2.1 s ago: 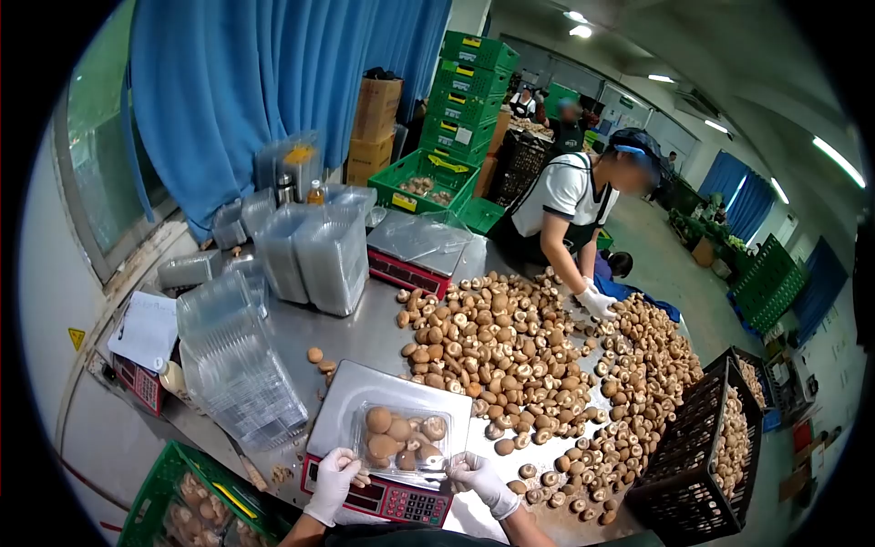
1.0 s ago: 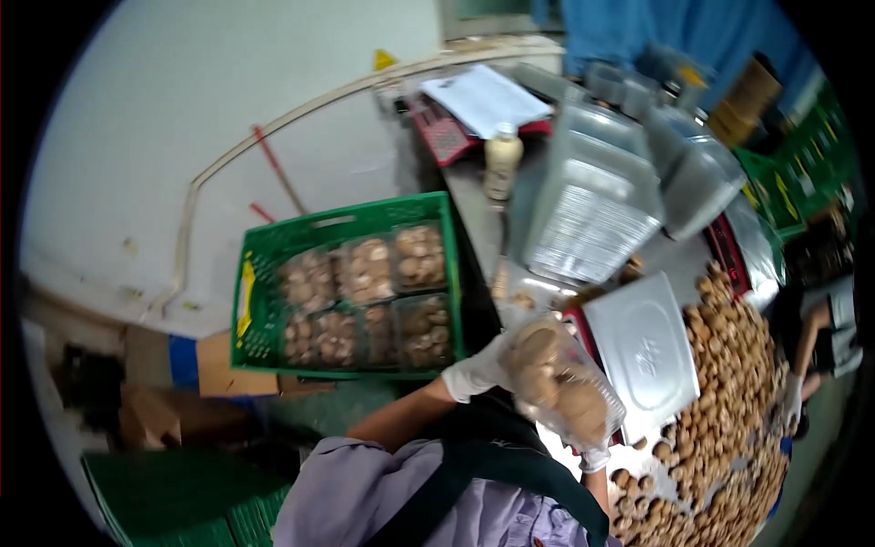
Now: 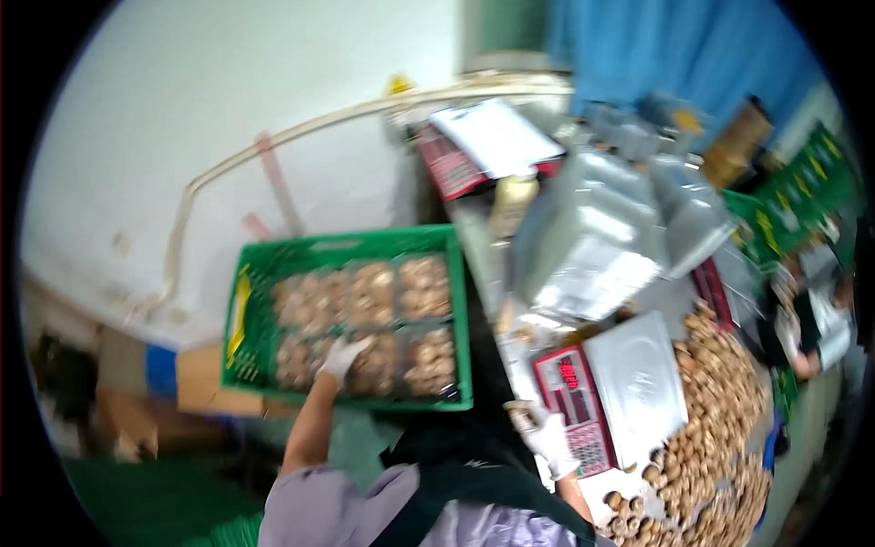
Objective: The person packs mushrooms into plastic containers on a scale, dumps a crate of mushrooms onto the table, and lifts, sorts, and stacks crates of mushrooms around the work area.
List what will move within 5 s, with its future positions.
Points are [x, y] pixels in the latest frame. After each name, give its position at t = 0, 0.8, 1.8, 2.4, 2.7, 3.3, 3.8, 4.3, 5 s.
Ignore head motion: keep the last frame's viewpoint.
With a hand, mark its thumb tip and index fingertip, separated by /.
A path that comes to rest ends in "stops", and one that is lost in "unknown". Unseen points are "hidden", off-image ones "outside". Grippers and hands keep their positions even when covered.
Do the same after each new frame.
clear plastic clamshell container: hidden [642, 266] [623, 258] [733, 280] [649, 395] stops
left hand: [367, 340]/[366, 344] [629, 266]/[640, 242] [616, 244]/[611, 243] [717, 321]/[715, 318] [623, 413]/[623, 415] [653, 523]/[645, 529] [610, 517]/[616, 513] [616, 499]/[615, 503] [616, 505]/[612, 509]
right hand: [514, 413]/[512, 408] [560, 455]/[558, 447] [573, 478]/[567, 474] [603, 511]/[588, 510] [619, 523]/[608, 518] [655, 526]/[660, 514] [617, 526]/[612, 522] [667, 526]/[669, 526] unknown

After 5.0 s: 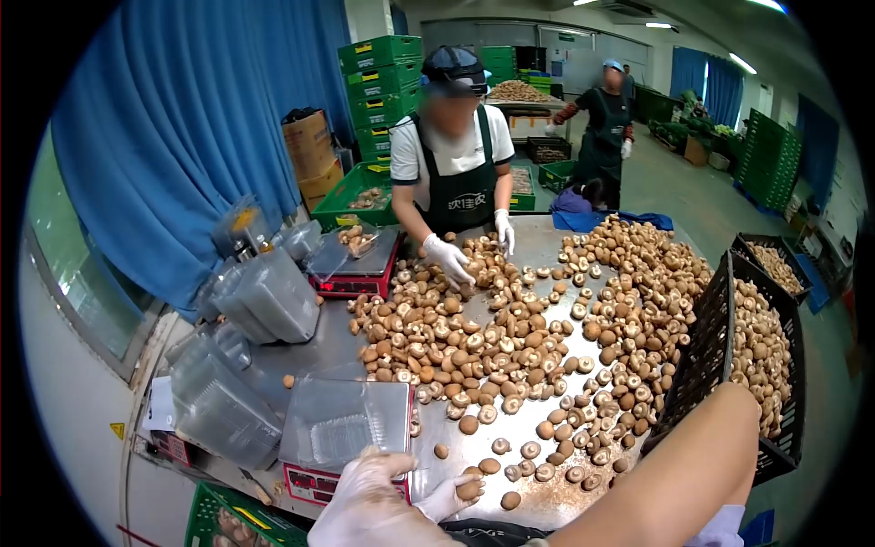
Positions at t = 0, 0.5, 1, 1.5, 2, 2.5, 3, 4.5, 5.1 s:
left hand: [470, 479]/[480, 480] [473, 476]/[480, 477] [484, 473]/[482, 459] [482, 473]/[481, 466] [482, 473]/[481, 467] [481, 473]/[481, 467] [482, 474]/[483, 467] [460, 462]/[461, 460] [467, 458]/[474, 455]
right hand: [366, 530]/[375, 504] [513, 450]/[535, 423] [526, 449]/[538, 433] [525, 452]/[529, 444] [524, 451]/[529, 444] [525, 451]/[528, 445] [525, 450]/[529, 445] [537, 456]/[540, 447] [599, 412]/[620, 400]

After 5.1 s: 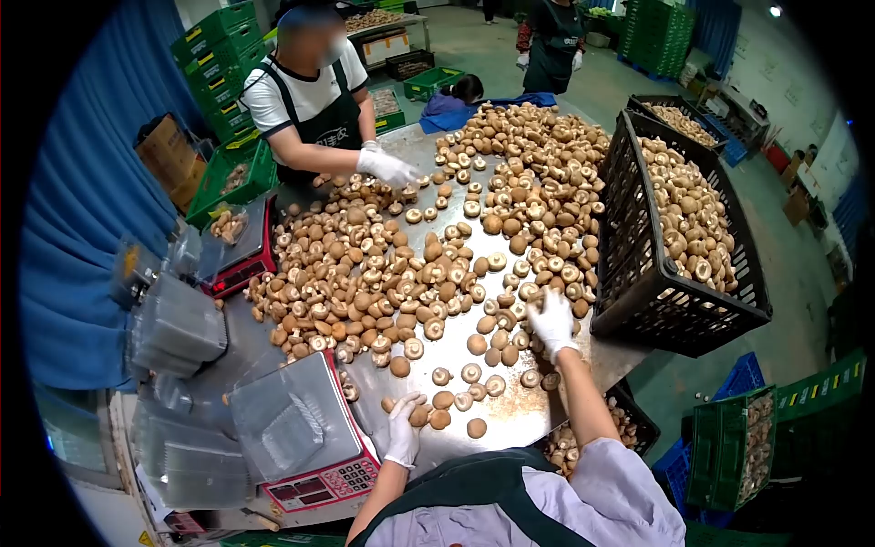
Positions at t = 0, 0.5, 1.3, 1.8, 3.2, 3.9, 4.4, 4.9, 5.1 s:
handful of brown mushrooms: [418, 414] [414, 426] [432, 421] [438, 410] [444, 404] [434, 391] [430, 417] stops
left hand: [412, 404]/[418, 397] [409, 409]/[416, 399] [425, 401]/[441, 396] [428, 386]/[445, 390] [432, 393]/[446, 382] [410, 384]/[424, 379] [409, 415]/[434, 408] [395, 410]/[418, 389] [397, 412]/[420, 391]
right hand: [529, 307]/[547, 288] [455, 376]/[453, 357] [522, 313]/[529, 301] [475, 317]/[471, 301] [507, 258]/[493, 246] [433, 390]/[416, 362] [437, 401]/[429, 385] [436, 389]/[427, 387] [438, 390]/[428, 389]

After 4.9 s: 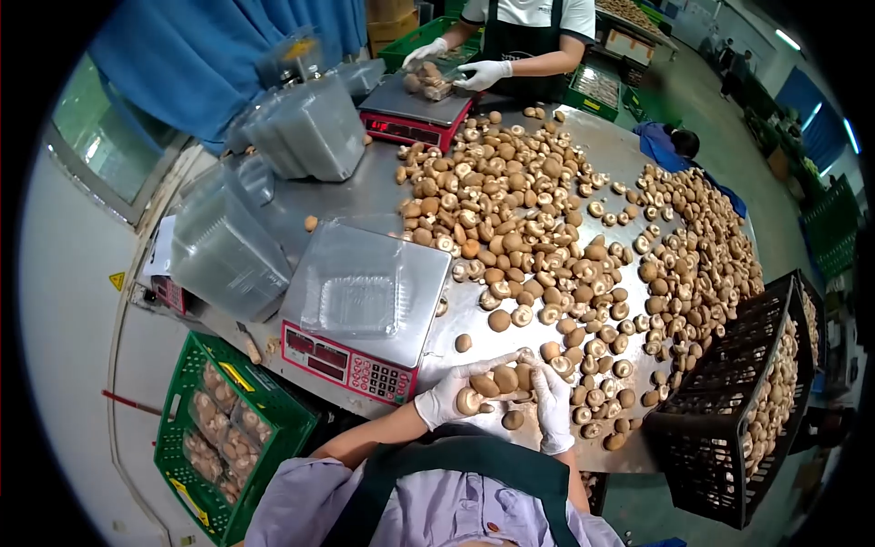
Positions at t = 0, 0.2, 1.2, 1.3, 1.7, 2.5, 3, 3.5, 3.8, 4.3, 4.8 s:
handful of brown mushrooms: [492, 386] [492, 388] [366, 294] [363, 294] stops
left hand: [490, 363]/[518, 358] [489, 365]/[517, 362] [371, 299]/[365, 285] [382, 300]/[381, 289] [511, 344]/[509, 311] [492, 368]/[495, 359] [502, 336]/[511, 329] [500, 344]/[510, 347] [489, 339]/[502, 342] [491, 347]/[504, 351] [510, 339]/[526, 342]
right hand: [536, 372]/[525, 363] [534, 374]/[524, 364] [589, 327]/[585, 318] [600, 301]/[599, 294] [560, 285]/[578, 265] [578, 283]/[592, 263] [588, 281]/[591, 274] [554, 267]/[563, 254] [518, 285]/[530, 262] [556, 325]/[559, 316] [577, 312]/[580, 308]

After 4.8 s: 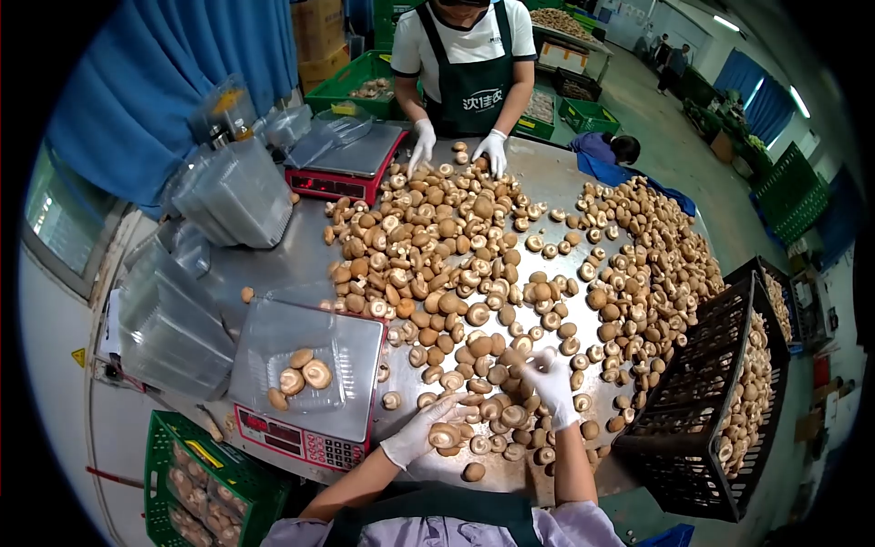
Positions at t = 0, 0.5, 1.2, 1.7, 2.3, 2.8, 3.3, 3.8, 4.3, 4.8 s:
clear plastic clamshell container: [301, 361] [301, 361] [301, 361] [301, 361] [301, 361] [301, 361] [272, 337] [282, 348] [299, 347] [297, 358]
handful of brown mushrooms: [299, 376] [299, 376] [299, 376] [299, 376] [299, 376] [299, 376] [275, 340] hidden hidden hidden
handful of brown mushrooms: [446, 435] [448, 430] [454, 434] [449, 420] [463, 425] [417, 413] [224, 337] [269, 345] [290, 353] [293, 369]
left hand: [452, 405]/[471, 403] [449, 402]/[463, 399] [462, 403]/[482, 404] [453, 390]/[476, 394] [458, 394]/[477, 393] [389, 383]/[420, 378] [211, 326]/[208, 306] [292, 357]/[263, 330] [312, 362]/[276, 329] [319, 377]/[283, 345]
right hand: [520, 366]/[524, 360] [541, 294]/[552, 276] [544, 325]/[551, 309] [525, 327]/[530, 308] [456, 430]/[470, 387] [487, 415]/[492, 386] [493, 413]/[497, 392] [491, 411]/[494, 393] [487, 315]/[494, 301] [543, 323]/[534, 313]

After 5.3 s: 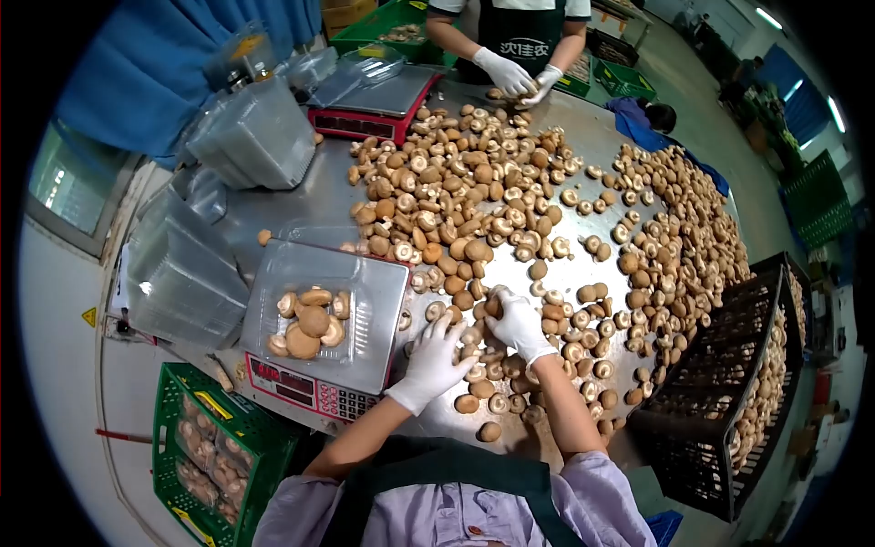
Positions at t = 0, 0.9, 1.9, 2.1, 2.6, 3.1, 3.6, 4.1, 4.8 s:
handful of brown mushrooms: hidden hidden [468, 379] [470, 360] [461, 388] [473, 399] [468, 384] [460, 388] [469, 406]
brown shiitake mushroom: hidden hidden hidden hidden hidden hidden [551, 339] [586, 363] [529, 378]
left hand: [473, 358]/[464, 323] [475, 372]/[479, 350] [460, 358]/[474, 353] [448, 342]/[484, 344] [456, 355]/[477, 366] [474, 371]/[506, 368] [458, 354]/[492, 355] [455, 352]/[490, 357] [474, 371]/[506, 375]
right hand: [488, 317]/[495, 295] [523, 311]/[534, 291] [520, 310]/[530, 309] [476, 367]/[479, 343] [605, 288]/[614, 280] [588, 317]/[593, 304] [545, 346]/[557, 328] [612, 359]/[593, 345] [543, 385]/[526, 383]

